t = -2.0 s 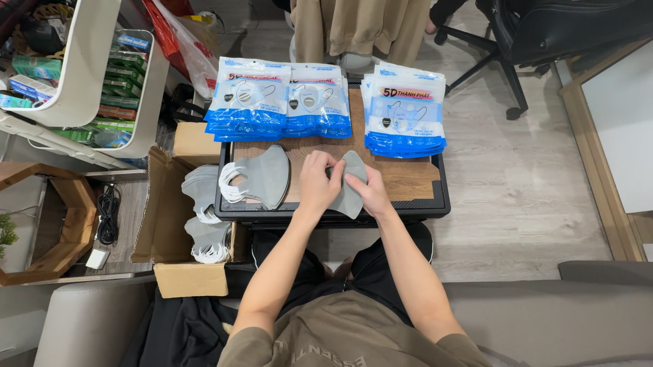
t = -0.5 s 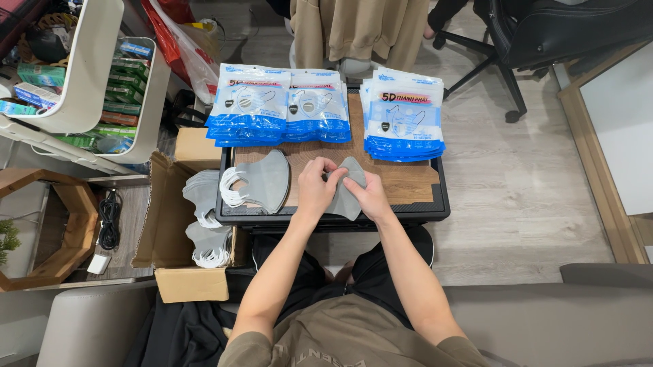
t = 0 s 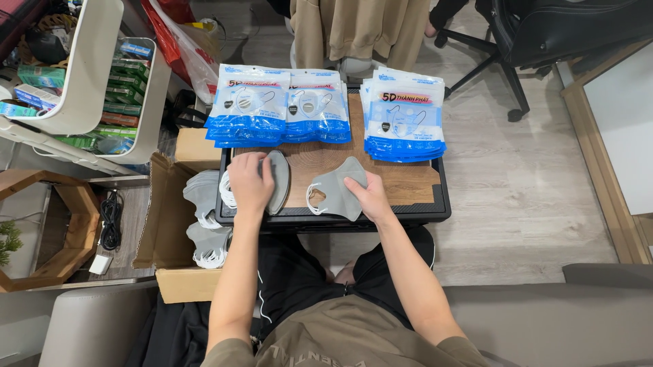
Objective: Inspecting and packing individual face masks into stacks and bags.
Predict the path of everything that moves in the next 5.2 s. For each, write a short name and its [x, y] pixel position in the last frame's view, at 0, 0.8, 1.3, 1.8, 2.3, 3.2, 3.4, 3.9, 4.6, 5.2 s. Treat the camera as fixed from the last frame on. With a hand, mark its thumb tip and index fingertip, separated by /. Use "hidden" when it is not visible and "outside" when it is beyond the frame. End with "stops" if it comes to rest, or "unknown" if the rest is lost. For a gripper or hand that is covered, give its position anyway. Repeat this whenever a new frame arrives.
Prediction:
gray face mask: [276, 181] [276, 181] [274, 180] [299, 189] [347, 190] hidden hidden hidden hidden hidden
left hand: [268, 158]/[266, 157] [269, 160]/[263, 158] [269, 160]/[264, 157] [289, 171]/[287, 171] [341, 171]/[338, 165] [347, 168]/[347, 163] [347, 169]/[347, 162] [340, 216]/[350, 164] [352, 220]/[346, 175] [271, 162]/[262, 149]
right hand: [343, 178]/[343, 181] [346, 178]/[344, 180] [345, 177]/[343, 178] [346, 177]/[344, 176] [355, 171]/[347, 170] [351, 177]/[347, 171] stops

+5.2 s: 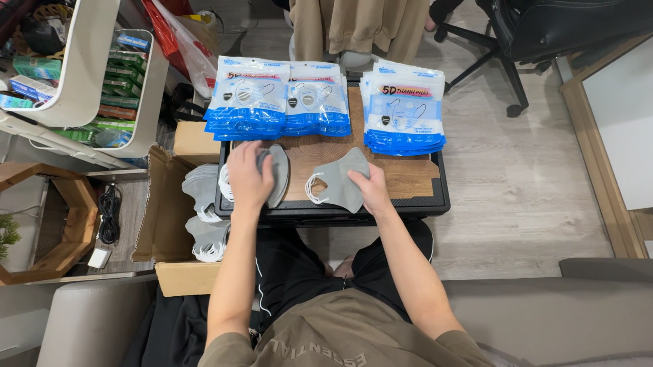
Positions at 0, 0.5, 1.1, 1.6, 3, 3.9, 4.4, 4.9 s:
gray face mask: [276, 176] [276, 176] [288, 179] [348, 181] hidden hidden hidden hidden
left hand: [271, 155]/[261, 142] [270, 157]/[263, 150] [276, 161]/[276, 159] [338, 164]/[336, 165] [341, 161]/[343, 162] [342, 160]/[346, 161] [344, 161]/[347, 159] [342, 159]/[346, 156]
right hand: [348, 171]/[346, 165] [346, 171]/[342, 166] [349, 170]/[346, 162] [361, 161]/[351, 155] [348, 169]/[344, 166] stops

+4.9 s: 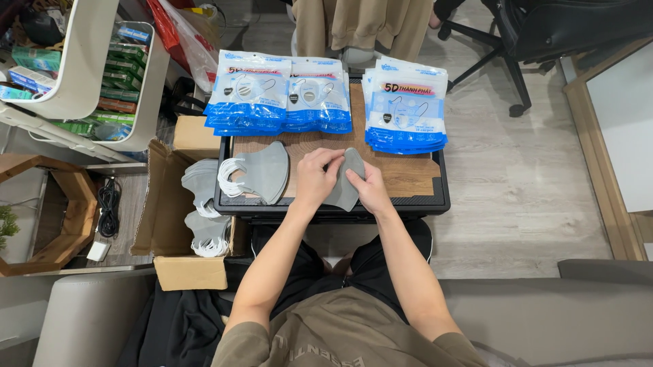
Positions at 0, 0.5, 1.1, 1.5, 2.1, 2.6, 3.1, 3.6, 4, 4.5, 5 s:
gray face mask: [264, 172] [264, 172] [264, 172] [264, 172] [269, 178] [302, 186] [347, 180] hidden hidden hidden hidden
left hand: [342, 157]/[346, 153] [341, 155]/[343, 149] [297, 147]/[297, 140] [280, 161]/[262, 148] [267, 157]/[262, 152] [295, 159]/[294, 154] [341, 160]/[336, 158] [345, 158]/[340, 156] [323, 148]/[317, 148] [268, 151]/[263, 148] [273, 152]/[265, 150]
right hand: [346, 169]/[342, 164] [346, 168]/[342, 162] [348, 167]/[344, 161] [350, 165]/[347, 158] [349, 166]/[347, 156] [350, 166]/[349, 155] [361, 157]/[352, 149] [351, 164]/[349, 154] stops

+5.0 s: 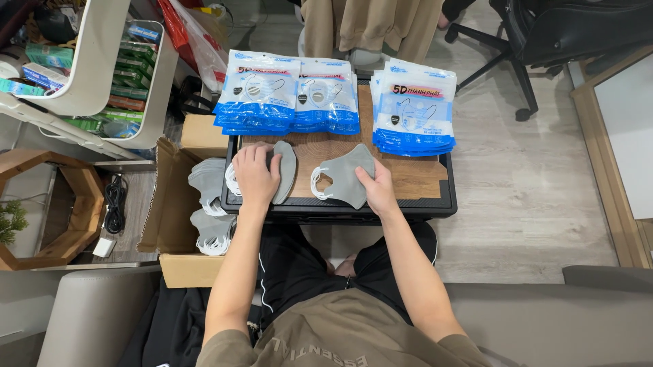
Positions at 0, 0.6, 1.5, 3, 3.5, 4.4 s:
gray face mask: [284, 171] [284, 176] [354, 183] hidden hidden hidden
gray face mask: hidden hidden [280, 176] [280, 176] [285, 176] [292, 171]
left hand: [280, 153]/[272, 151] [273, 150]/[268, 150] [345, 160]/[339, 162] [288, 163]/[275, 155] [284, 159]/[274, 154] [277, 155]/[277, 154]

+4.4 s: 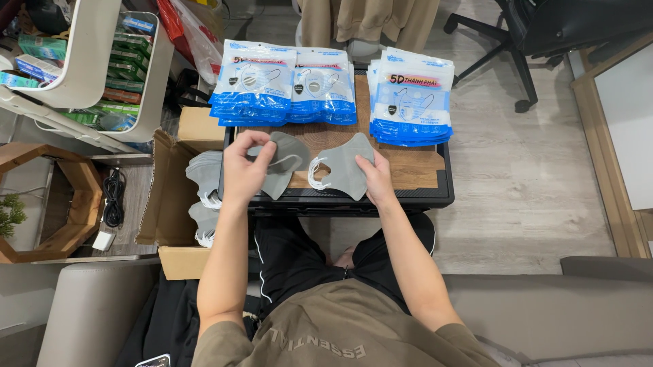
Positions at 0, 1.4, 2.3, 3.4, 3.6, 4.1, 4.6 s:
gray face mask: [286, 156] [353, 168] hidden hidden hidden hidden hidden
gray face mask: hidden [274, 165] [274, 165] [346, 164] [350, 165] hidden hidden
left hand: [273, 143]/[272, 143] [355, 141]/[347, 142] [278, 153]/[268, 145] [341, 142]/[338, 144] [347, 143]/[342, 144] [349, 142]/[346, 138] [325, 142]/[326, 138]

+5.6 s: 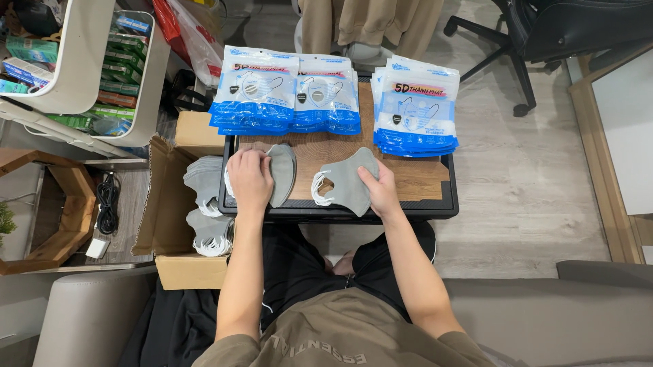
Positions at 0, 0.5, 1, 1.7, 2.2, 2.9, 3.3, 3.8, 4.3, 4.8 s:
gray face mask: [280, 174] [280, 175] [323, 195] [361, 184] hidden hidden hidden hidden hidden hidden
gray face mask: hidden hidden [278, 181] [278, 181] [278, 181] [278, 181] [278, 181] [293, 184] [357, 186] hidden
left hand: [268, 155]/[265, 160] [265, 155]/[263, 149] [312, 169]/[312, 171] [354, 159]/[350, 162] [354, 159]/[347, 159] [281, 162]/[271, 154] [278, 162]/[270, 155] [275, 163]/[276, 167] [351, 160]/[344, 163] [371, 150]/[368, 143]
right hand: [359, 166]/[356, 160] [359, 166]/[356, 160] [362, 166]/[358, 158] [364, 164]/[358, 157] [359, 167]/[357, 159] [360, 166]/[356, 159] [360, 168]/[357, 159] [361, 167]/[357, 160] [375, 161]/[361, 154] [360, 167]/[355, 158]

